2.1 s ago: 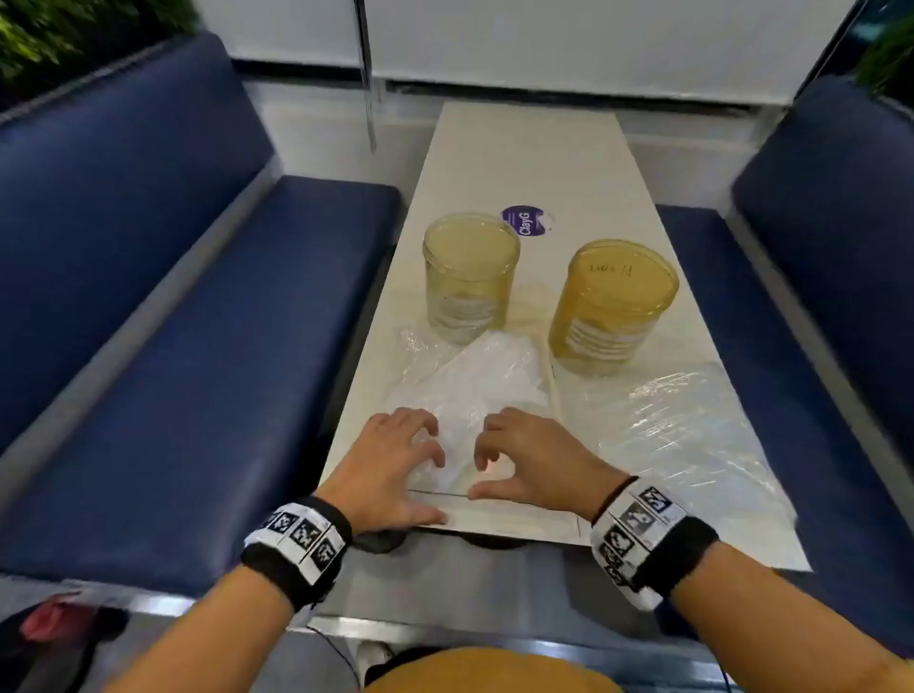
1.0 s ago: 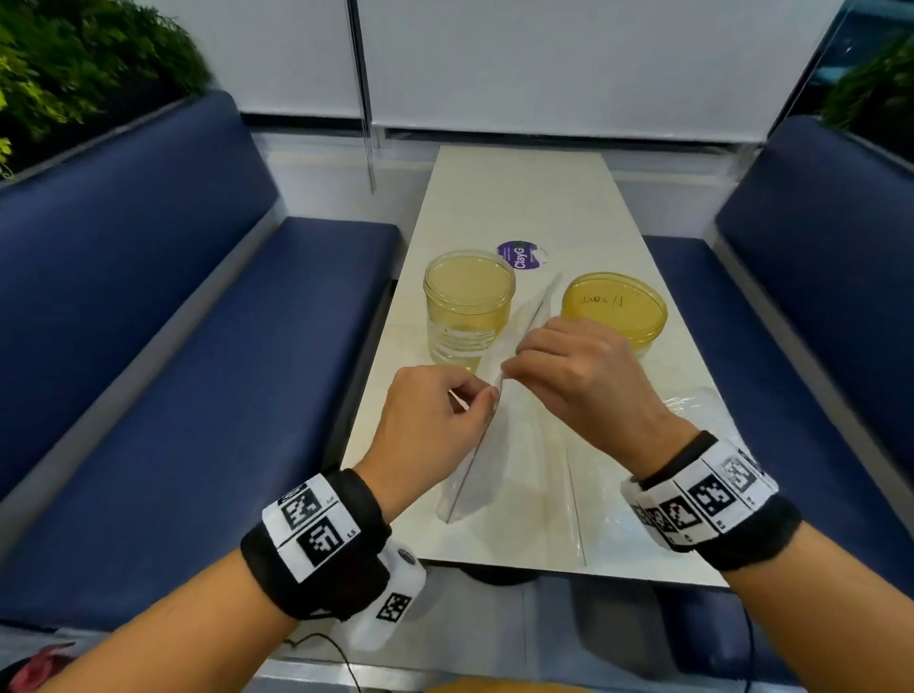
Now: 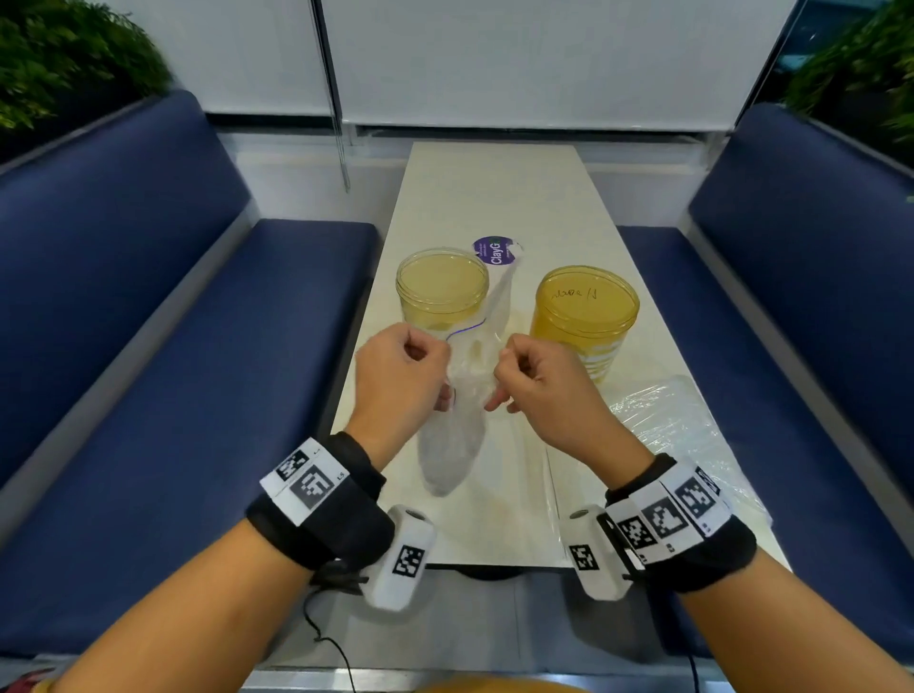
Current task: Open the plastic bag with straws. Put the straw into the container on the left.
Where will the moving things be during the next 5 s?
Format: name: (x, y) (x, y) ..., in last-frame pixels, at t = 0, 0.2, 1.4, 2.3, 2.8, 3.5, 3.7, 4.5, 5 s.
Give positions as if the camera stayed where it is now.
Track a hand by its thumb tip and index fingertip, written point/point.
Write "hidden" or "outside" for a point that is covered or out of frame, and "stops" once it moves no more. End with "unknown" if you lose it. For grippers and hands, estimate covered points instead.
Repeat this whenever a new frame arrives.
clear zip bag of straws: (464, 400) (458, 402) (495, 441) (509, 448) (492, 447) (403, 426) (405, 408) (429, 424) (448, 426)
small bunch of wrapped straws: hidden hidden hidden hidden (458, 263) (436, 251) (438, 273) (449, 285) (449, 285)
left hand: (438, 347)/(440, 360) (421, 339)/(440, 327) (477, 395)/(486, 329) (517, 423)/(506, 343) (469, 325)/(469, 301) (357, 338)/(384, 299) (365, 330)/(373, 294) (413, 344)/(418, 289) (446, 375)/(440, 309)
right hand: (497, 362)/(506, 388) (510, 369)/(538, 393) (478, 381)/(532, 399) (548, 402)/(532, 384) (442, 291)/(441, 283) (428, 242)/(438, 258) (431, 288)/(442, 278) (405, 410)/(461, 392) (479, 361)/(480, 353)

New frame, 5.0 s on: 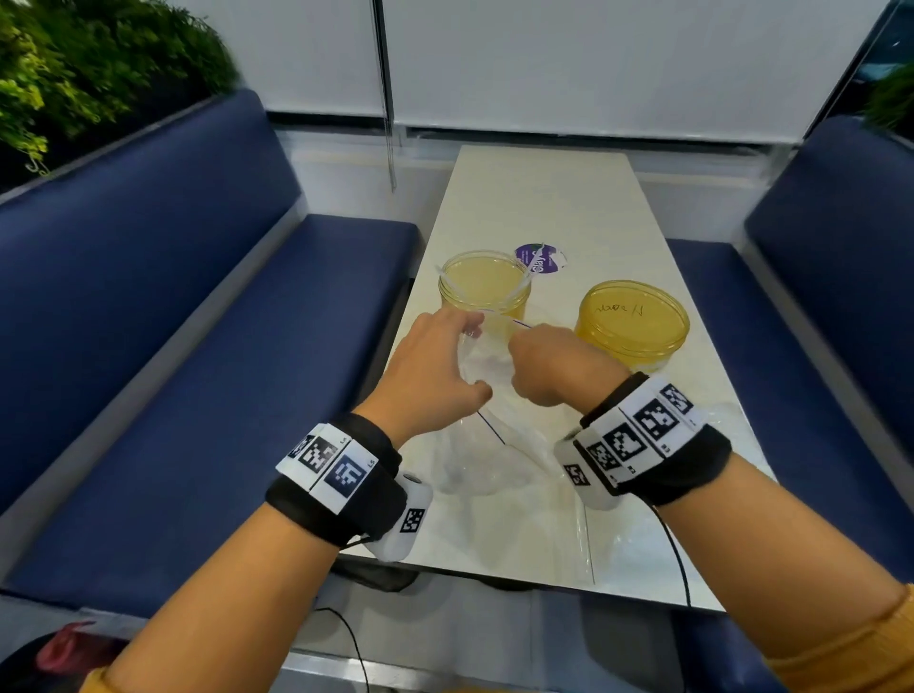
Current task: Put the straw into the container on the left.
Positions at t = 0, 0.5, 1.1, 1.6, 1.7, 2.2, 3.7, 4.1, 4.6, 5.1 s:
clear zip bag of straws: (483, 436) (487, 446) (474, 436) (473, 422) (471, 426) (452, 410) (500, 432) (514, 441) (511, 422) (488, 436)
bunch of wrapped straws: (493, 364) (491, 313) (461, 269) (522, 115) (529, 110) (491, 260) (490, 271) (490, 271) hidden hidden
bunch of wrapped straws: hidden hidden hidden hidden hidden hidden hidden (521, 358) (493, 295) (458, 278)
left hand: (485, 385)/(483, 318) (490, 335)/(473, 327) (491, 330)/(470, 304) (476, 341)/(444, 304) (469, 342)/(439, 307) (428, 347)/(424, 303) (486, 372)/(496, 310) (551, 395)/(516, 322) (486, 326)/(481, 328) (477, 323)/(470, 299)
right hand: (519, 373)/(519, 365) (486, 327)/(484, 288) (432, 257)/(428, 286) (515, 18)/(512, 57) (516, 37)/(511, 66) (461, 245)/(491, 220) (534, 392)/(531, 385) (547, 334)/(529, 322) (474, 244)/(495, 257) (428, 287)/(435, 289)

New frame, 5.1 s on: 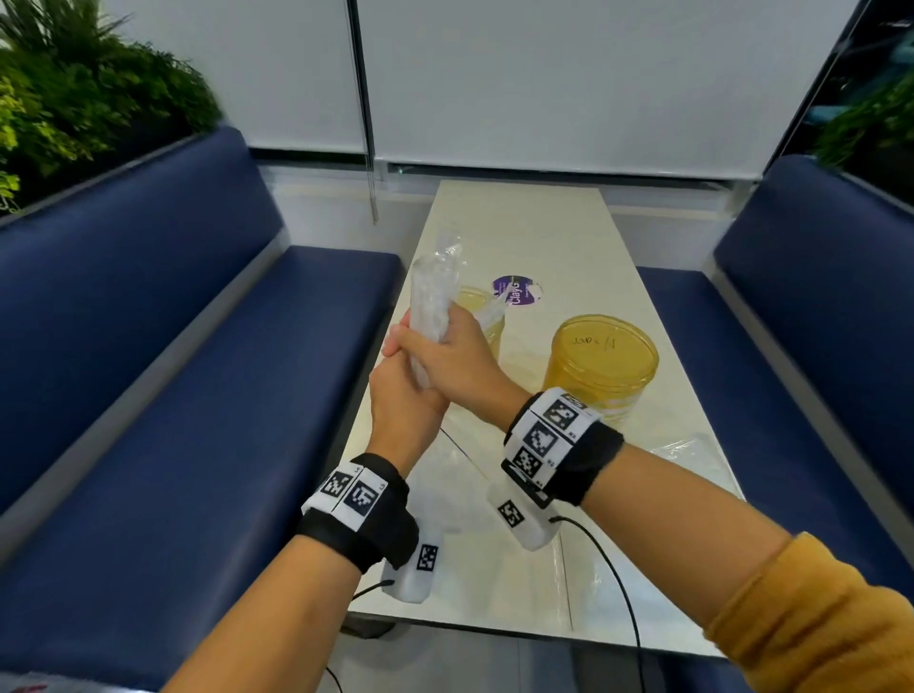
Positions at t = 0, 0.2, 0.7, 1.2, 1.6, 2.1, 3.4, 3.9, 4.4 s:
clear zip bag of straws: (460, 479) (458, 476) (435, 453) (434, 446) (442, 442) (444, 442) (458, 487) (469, 489) (475, 462)
bunch of wrapped straws: (430, 317) (431, 278) (471, 209) (460, 285) (449, 307) (449, 307) (449, 307) (449, 307) hidden
bunch of wrapped straws: hidden hidden hidden hidden hidden hidden hidden (472, 400) (444, 338)
left hand: (447, 363)/(441, 339) (475, 378)/(438, 360) (417, 392)/(413, 342) (396, 385)/(397, 337) (405, 382)/(408, 334) (403, 382)/(410, 334) (451, 437)/(476, 365) (499, 443)/(472, 367) (456, 355)/(449, 362)
right hand: (396, 329)/(404, 330) (397, 258)/(403, 262) (444, 171)/(450, 171) (430, 282)/(475, 264) (438, 279)/(447, 283) (440, 261)/(458, 255) (474, 466)/(484, 465) (508, 393)/(500, 390) (419, 303)/(447, 275)

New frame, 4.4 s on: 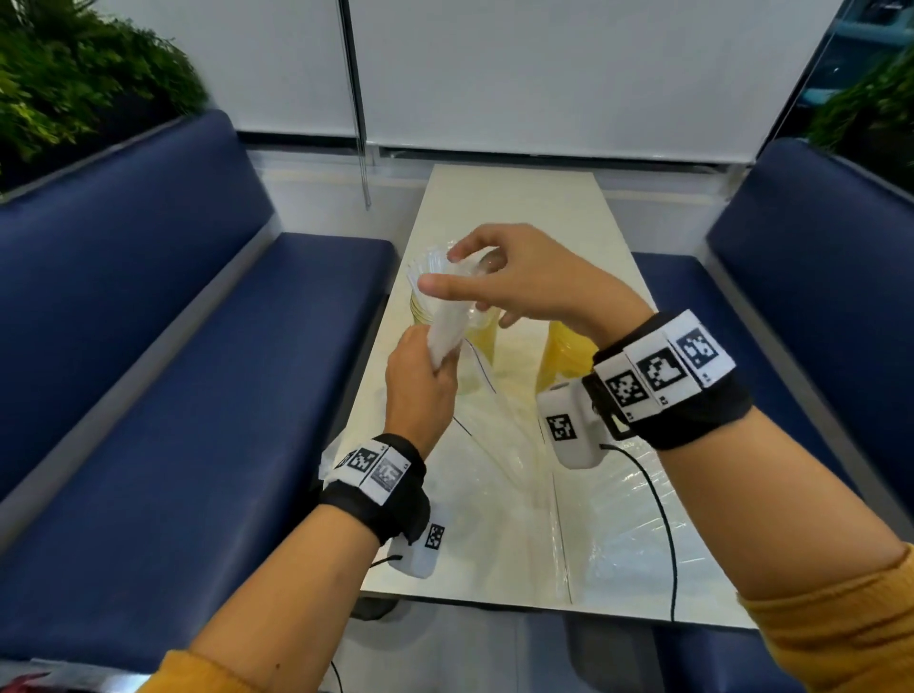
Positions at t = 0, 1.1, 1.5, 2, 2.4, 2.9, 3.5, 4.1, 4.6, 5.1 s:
clear zip bag of straws: (474, 443) (443, 438) (430, 435) (445, 426) (447, 419) (441, 423) (459, 445) (465, 465) (468, 455) (462, 439)
bunch of wrapped straws: (447, 314) (447, 153) (451, 255) (441, 279) hidden hidden hidden hidden hidden hidden
bunch of wrapped straws: hidden hidden hidden hidden hidden hidden hidden (477, 437) (474, 377) (440, 307)
left hand: (454, 338)/(447, 345) (428, 358)/(416, 340) (405, 349)/(397, 330) (416, 340)/(409, 322) (414, 338)/(413, 317) (411, 345)/(416, 320) (445, 389)/(467, 326) (450, 411)/(467, 350) (488, 385)/(477, 367) (448, 343)/(450, 318)
right hand: (419, 283)/(446, 256) (438, 92)/(448, 106) (437, 236)/(444, 256) (441, 202)/(445, 213) (433, 214)/(449, 198) (472, 237)/(488, 271) (452, 421)/(487, 422) (479, 434)/(485, 426) (483, 383)/(495, 386) (398, 332)/(411, 307)

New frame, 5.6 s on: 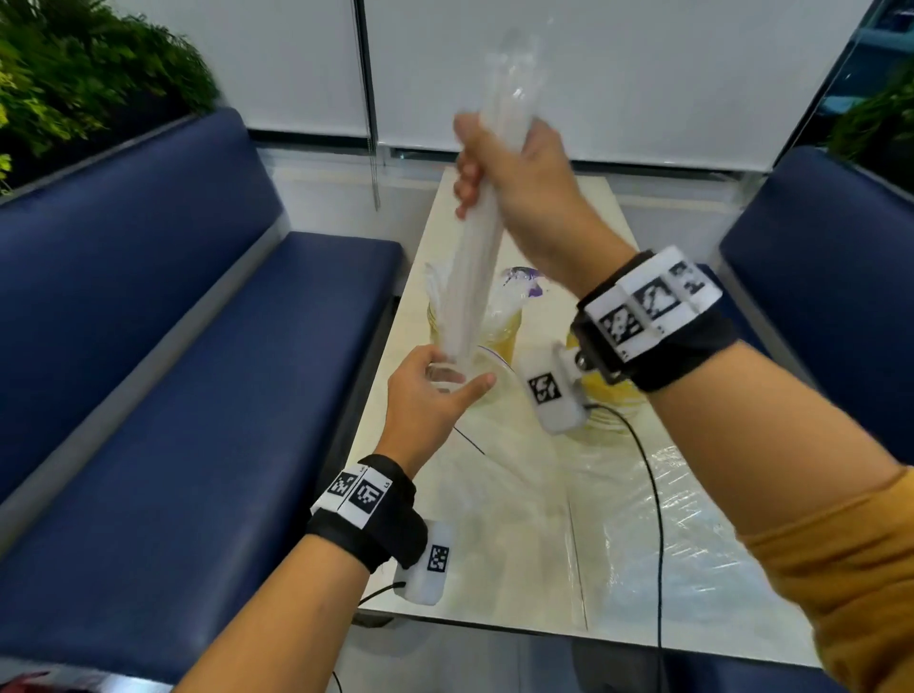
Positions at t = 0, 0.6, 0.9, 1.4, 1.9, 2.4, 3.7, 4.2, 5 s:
clear zip bag of straws: (478, 450) (473, 455) (478, 455) (478, 448) (480, 445) (480, 444) (482, 481) (404, 441) (485, 434)
bunch of wrapped straws: (486, 207) (472, 263) (474, 265) (458, 283) hidden hidden hidden hidden hidden
bunch of wrapped straws: hidden hidden hidden hidden hidden hidden hidden (488, 405) (467, 318)
left hand: (493, 370)/(459, 353) (464, 387)/(448, 359) (466, 381)/(450, 355) (466, 374)/(452, 347) (467, 373)/(457, 348) (453, 382)/(457, 349) (468, 442)/(502, 390) (516, 419)/(491, 383) (488, 344)/(484, 360)
right hand: (458, 127)/(465, 145) (452, 240)/(455, 257) (449, 227)/(487, 181) (467, 203)/(473, 224) (444, 223)/(447, 209) (416, 263)/(414, 240) (491, 481)/(490, 470) (507, 385)/(504, 384) (454, 231)/(441, 265)

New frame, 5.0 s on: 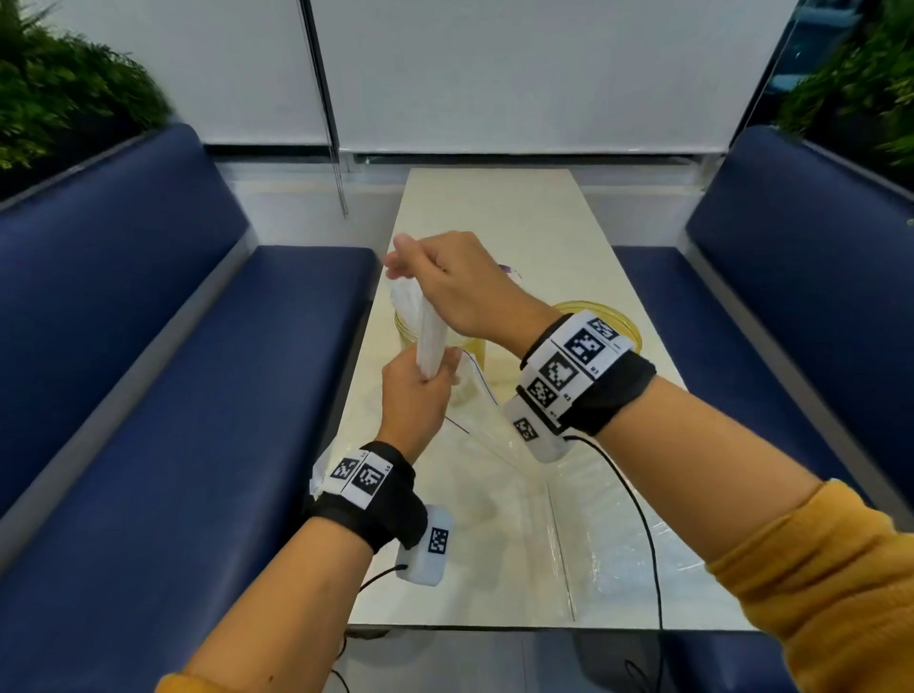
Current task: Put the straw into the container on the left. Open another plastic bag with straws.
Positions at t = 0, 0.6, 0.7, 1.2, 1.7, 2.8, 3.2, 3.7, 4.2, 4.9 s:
clear zip bag of straws: (457, 436) (441, 441) (443, 446) (415, 444) (401, 466) (432, 459) (479, 505) (479, 503) (546, 541) (546, 541)
clear zip bag of straws: (636, 529) (636, 529) (636, 529) (636, 529) (636, 529) (636, 529) (636, 529) (695, 542) (855, 528) (651, 380)
bunch of wrapped straws: (426, 321) (424, 265) (445, 187) (437, 225) (433, 268) (434, 300) hidden hidden hidden hidden
left hand: (452, 345)/(450, 361) (454, 398)/(435, 364) (431, 422)/(427, 375) (385, 422)/(421, 360) (365, 416)/(420, 367) (395, 431)/(449, 363) (487, 466)/(519, 411) (504, 461)/(517, 422) (564, 431)/(583, 438) (593, 320)/(581, 300)
right hand: (402, 236)/(395, 271) (381, 199)/(393, 216) (407, 110)/(419, 129) (411, 191)/(414, 210) (407, 219)/(408, 198) (445, 296)/(455, 317) (678, 434)/(725, 443) (734, 467)/(725, 481) (816, 415)/(802, 435) (786, 331)/(763, 359)

